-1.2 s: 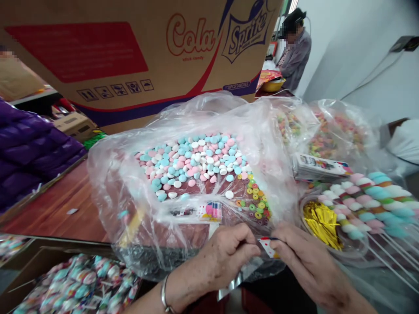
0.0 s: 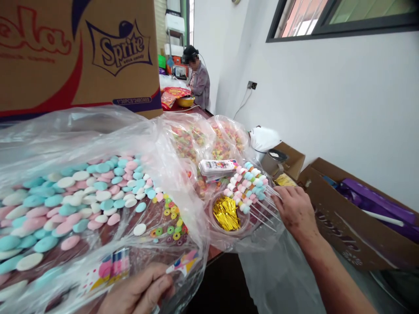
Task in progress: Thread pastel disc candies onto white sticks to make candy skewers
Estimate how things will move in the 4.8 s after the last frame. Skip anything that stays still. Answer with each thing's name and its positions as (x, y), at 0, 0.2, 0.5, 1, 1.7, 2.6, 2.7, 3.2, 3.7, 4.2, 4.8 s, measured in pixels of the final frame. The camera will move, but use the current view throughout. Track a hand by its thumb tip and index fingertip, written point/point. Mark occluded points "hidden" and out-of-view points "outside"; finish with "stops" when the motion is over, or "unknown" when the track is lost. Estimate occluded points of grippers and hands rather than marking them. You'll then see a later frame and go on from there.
clear candy wrapper with colorful print: (173, 266) (174, 262) (168, 264) (163, 272) (160, 286) (162, 289) (161, 294) (166, 290) (164, 299) outside outside
pastel candy skewer on white stick: (257, 175) (258, 175) (257, 178) (204, 233) (202, 255) (196, 264) (197, 262) (192, 265) (186, 274) outside outside
right hand: (274, 195)/(274, 194) (269, 193)/(271, 195) (270, 190)/(271, 193) (240, 227)/(228, 224) (240, 230)/(229, 235) (227, 239)/(225, 242) (227, 238)/(225, 243) (222, 239)/(228, 248) (214, 241)/(226, 250) (212, 269)/(220, 276) (213, 270)/(227, 280)

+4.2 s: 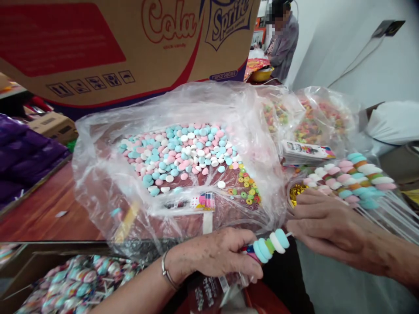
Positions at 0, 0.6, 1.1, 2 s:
clear candy wrapper with colorful print: (247, 253) (252, 255) (251, 253) (265, 257)
left hand: (271, 284)/(258, 267) (278, 278)/(272, 251) (283, 298)/(270, 250) (288, 283)/(280, 241)
right hand: (296, 234)/(303, 244) (293, 236)/(309, 252) (287, 226)/(305, 238) (280, 245)/(295, 255)

